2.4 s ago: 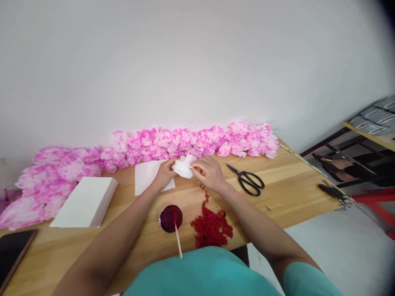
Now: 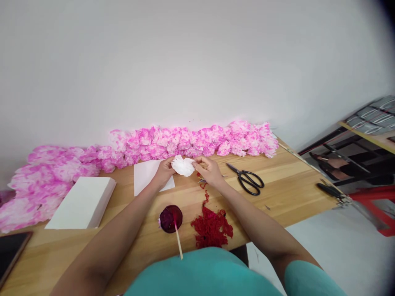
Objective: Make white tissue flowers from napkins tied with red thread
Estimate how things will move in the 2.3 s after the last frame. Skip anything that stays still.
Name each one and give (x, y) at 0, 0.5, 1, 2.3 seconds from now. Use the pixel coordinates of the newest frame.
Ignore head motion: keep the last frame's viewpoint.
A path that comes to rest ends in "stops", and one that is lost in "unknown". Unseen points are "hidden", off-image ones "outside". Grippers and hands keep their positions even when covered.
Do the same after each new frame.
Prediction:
white tissue flower: (183, 166) (181, 162) stops

